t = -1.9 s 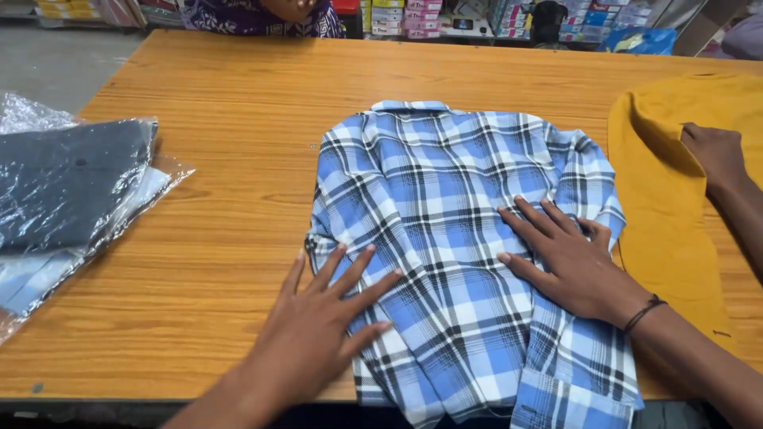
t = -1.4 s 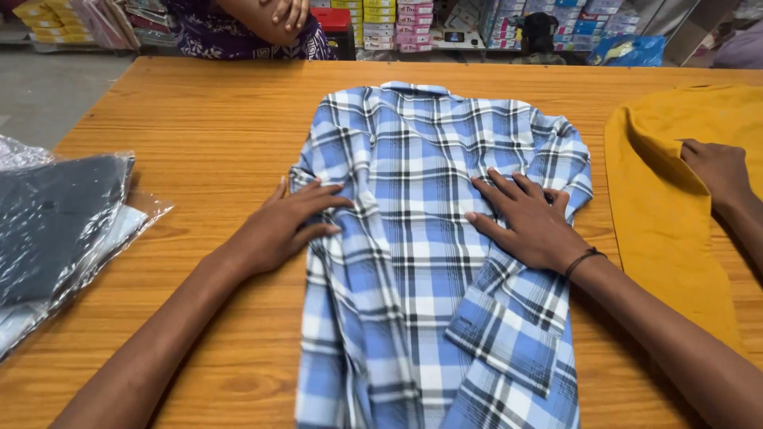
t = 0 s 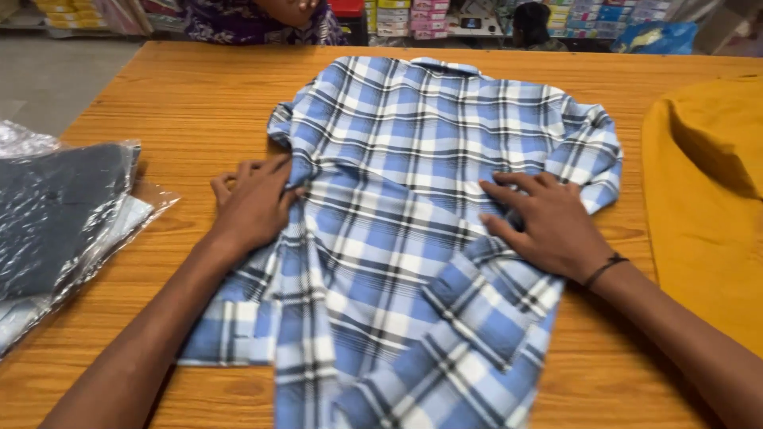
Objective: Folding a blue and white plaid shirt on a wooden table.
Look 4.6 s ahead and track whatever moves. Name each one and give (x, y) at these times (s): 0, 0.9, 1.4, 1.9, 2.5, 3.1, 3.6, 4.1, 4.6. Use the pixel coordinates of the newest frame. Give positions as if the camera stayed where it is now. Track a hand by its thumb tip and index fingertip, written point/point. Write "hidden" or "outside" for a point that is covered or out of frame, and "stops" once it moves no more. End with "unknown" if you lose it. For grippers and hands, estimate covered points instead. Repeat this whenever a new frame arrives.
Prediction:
blue and white plaid shirt: (417, 244) (407, 250) (424, 243) (380, 267) (355, 297) (342, 294) stops
stack of plastic-wrapped garments: (60, 232) (60, 232) (60, 232) (60, 232) (60, 232) outside outside outside outside
left hand: (302, 192)/(298, 162) (362, 138)/(358, 113) (357, 239)/(373, 198) (216, 387)/(244, 355) (199, 393)/(205, 325) (57, 291)/(15, 208) (9, 302)/outside (4, 289)/outside (2, 279)/outside
right hand: (484, 220)/(483, 185) (502, 270)/(494, 220) (511, 275)/(498, 225) (502, 275)/(491, 226) stops

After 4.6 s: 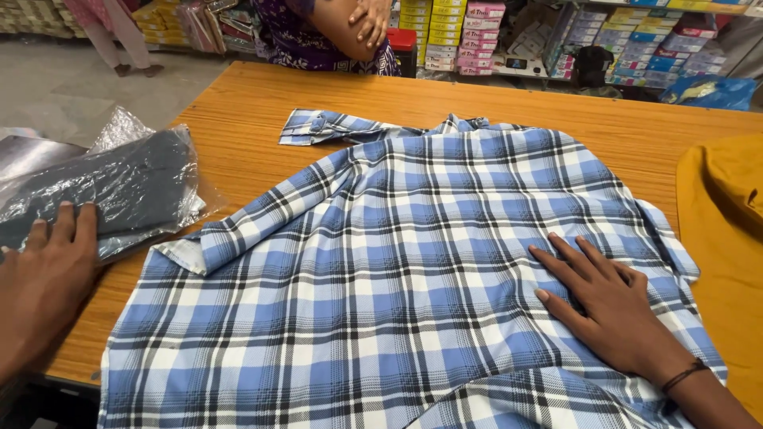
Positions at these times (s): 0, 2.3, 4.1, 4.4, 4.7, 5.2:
right hand: (545, 300)/(535, 250) (553, 305)/(544, 255) (561, 324)/(545, 275) (561, 322)/(546, 273) (556, 324)/(542, 272) (548, 318)/(542, 261)

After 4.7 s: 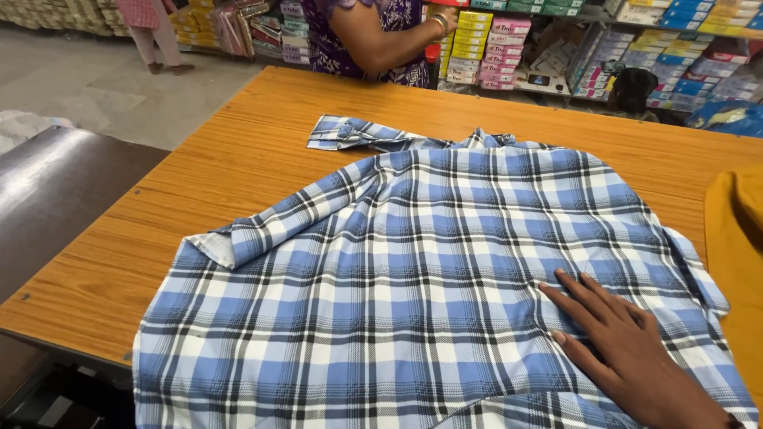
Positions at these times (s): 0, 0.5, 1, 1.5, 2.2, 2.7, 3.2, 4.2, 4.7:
blue and white plaid shirt: (429, 300) (429, 300) (417, 284) (428, 283) (451, 295) (445, 289) (425, 288) (418, 294) (410, 299)
right hand: (556, 338)/(545, 287) (547, 332)/(545, 277) (549, 327)/(551, 271) (557, 351)/(557, 291) (534, 256)/(535, 226) (535, 259)/(534, 228) (532, 258)/(532, 227) (587, 239)/(681, 192) (589, 280)/(578, 279)

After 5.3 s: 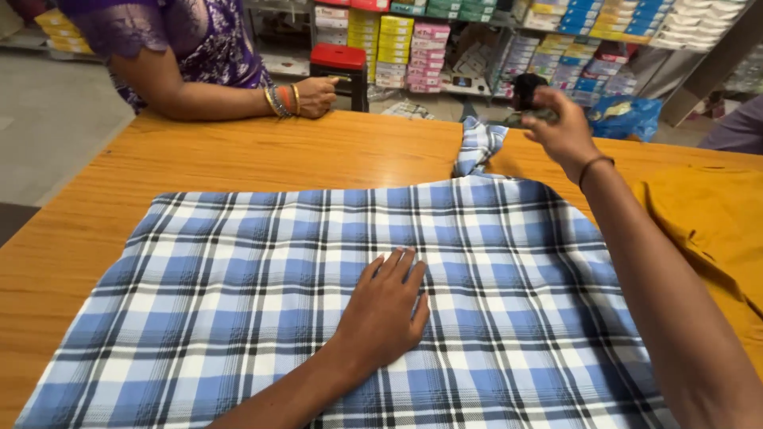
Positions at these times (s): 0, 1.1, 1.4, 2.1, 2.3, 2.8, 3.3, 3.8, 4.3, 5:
blue and white plaid shirt: (364, 316) (364, 315) (365, 317) (365, 319) (366, 320) (357, 324) (365, 357) (354, 362) (345, 358) (345, 358)
left hand: (425, 298)/(419, 264) (427, 302)/(422, 269) (427, 304)/(421, 269) (426, 307)/(421, 272) (425, 307)/(420, 273) (422, 310)/(413, 269) (404, 298)/(404, 254) (226, 295)/(227, 252) (252, 300)/(246, 259) (237, 325)/(224, 282)
right hand: (525, 121)/(541, 86) (514, 136)/(524, 146) (480, 143)/(500, 128) (501, 154)/(498, 135) (509, 157)/(515, 144) (474, 176)/(472, 151) (505, 363)/(497, 302) (507, 362)/(498, 303) (518, 359)/(507, 296) (523, 350)/(512, 288)

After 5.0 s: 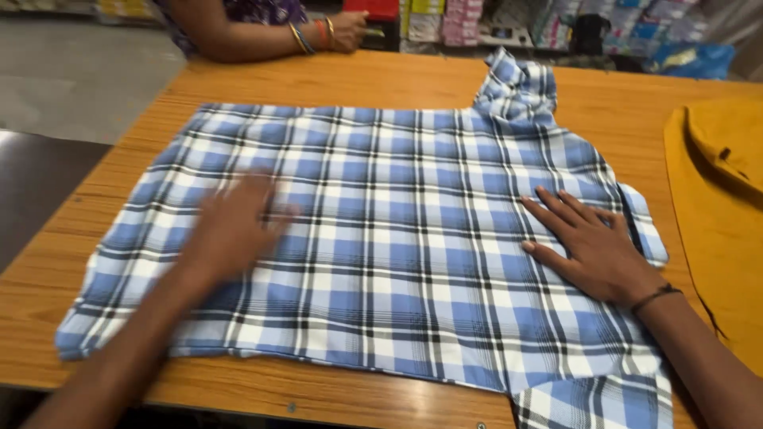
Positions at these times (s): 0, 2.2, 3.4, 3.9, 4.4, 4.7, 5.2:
blue and white plaid shirt: (376, 232) (369, 232) (363, 228) (377, 253) (404, 270) (395, 245) (395, 240)
left hand: (283, 213)/(269, 179) (100, 306)/(93, 274) unknown

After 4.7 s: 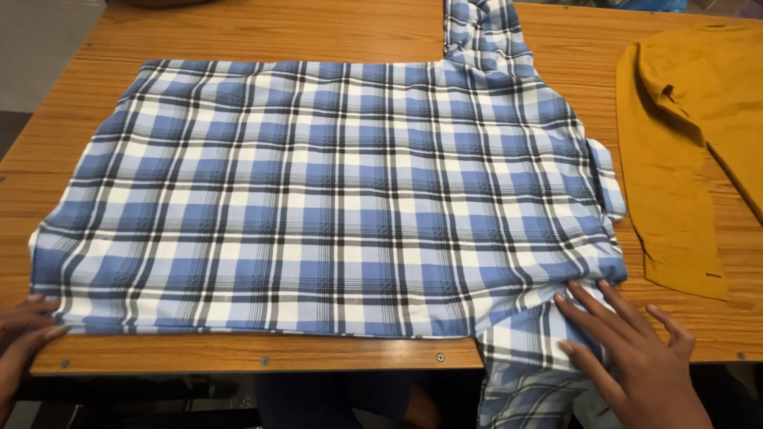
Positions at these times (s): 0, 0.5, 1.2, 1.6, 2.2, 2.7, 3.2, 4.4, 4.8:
blue and white plaid shirt: (346, 197) (331, 182) (331, 182) (331, 182) (331, 182) (331, 182) (331, 182) (317, 174) (316, 164)
left hand: (44, 332)/(62, 326) (154, 248)/(149, 227) (200, 188)/(191, 153) (256, 278)/(261, 240) (89, 344)/(74, 316) (332, 182)/(327, 149) (228, 108)/(215, 78) (163, 70)/(135, 56) (134, 26)/(112, 14)
right hand: (576, 356)/(571, 314) (580, 263)/(577, 232) (499, 188)/(492, 149) (499, 185)/(493, 149) (498, 186)/(492, 150) (437, 160)/(435, 121) (403, 156)/(394, 120) stops

